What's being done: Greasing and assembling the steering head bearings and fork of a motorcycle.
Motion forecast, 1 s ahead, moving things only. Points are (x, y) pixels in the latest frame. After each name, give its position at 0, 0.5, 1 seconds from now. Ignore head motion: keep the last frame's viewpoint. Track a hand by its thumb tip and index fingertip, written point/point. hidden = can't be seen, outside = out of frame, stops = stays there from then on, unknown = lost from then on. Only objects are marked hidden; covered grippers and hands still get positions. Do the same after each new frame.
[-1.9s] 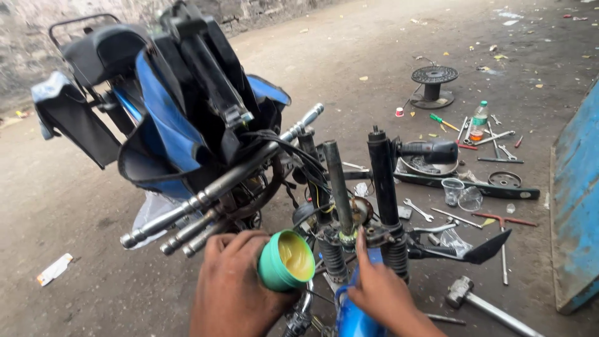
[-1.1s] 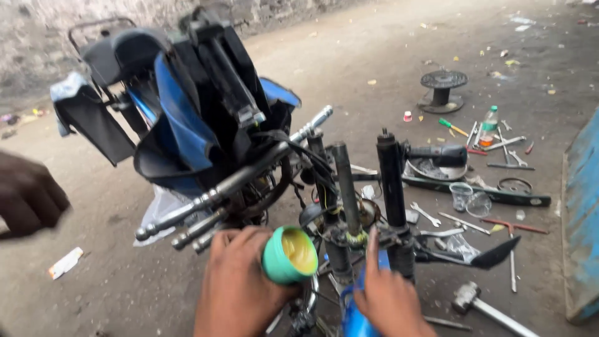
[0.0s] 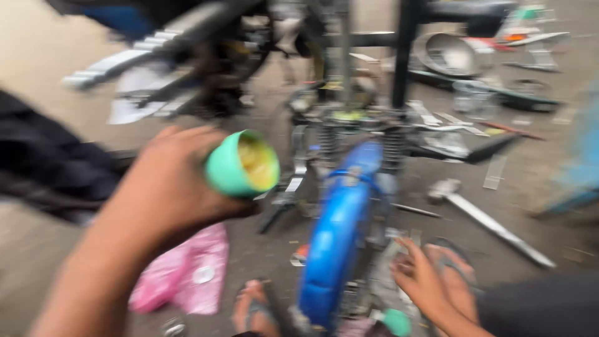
green grease tub: (242, 165) (136, 160) (283, 169)
left hand: (244, 212)/(233, 168) (167, 207)/(155, 145) (309, 229)/(314, 192)
right hand: (389, 272)/(395, 240) (357, 336)/(345, 329) (411, 206)/(425, 164)

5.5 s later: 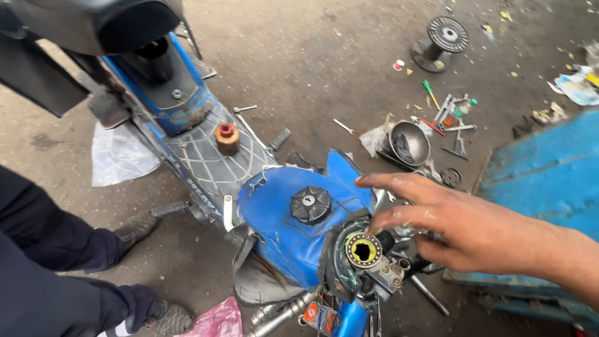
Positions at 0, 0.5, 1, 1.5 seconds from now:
right hand: (424, 246)/(374, 234) (410, 257)/(366, 266) (361, 305)/(375, 228) outside/(388, 298)

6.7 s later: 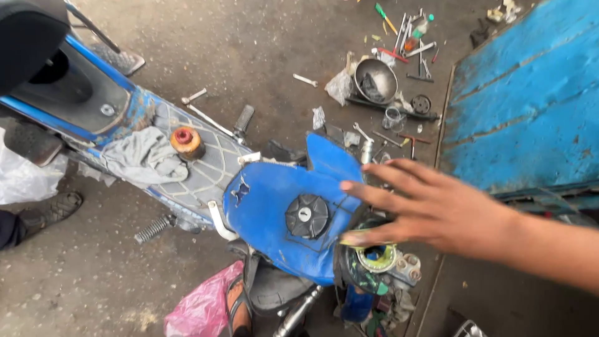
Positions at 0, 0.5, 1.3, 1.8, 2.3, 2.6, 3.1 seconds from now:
green grease tub: hidden hidden (339, 330) (276, 304) (239, 314) (224, 332) outside
right hand: (403, 222)/(341, 240) (446, 229)/(374, 232) (372, 327)/(391, 281) outside/(380, 327) (393, 240)/(360, 219) (399, 234)/(353, 215) (385, 252)/(347, 203)

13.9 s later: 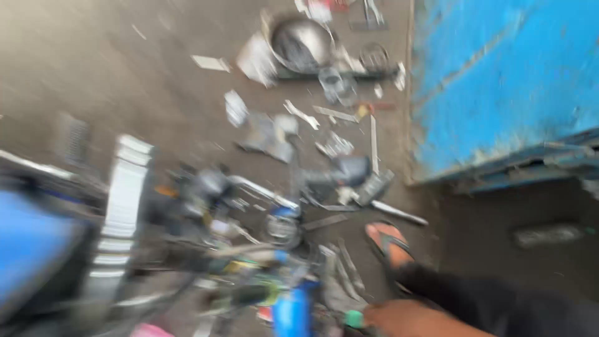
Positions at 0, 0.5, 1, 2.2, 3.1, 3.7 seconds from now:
green grease tub: hidden hidden outside (319, 334) outside outside
green tub lid: (354, 319) hidden hidden outside outside outside

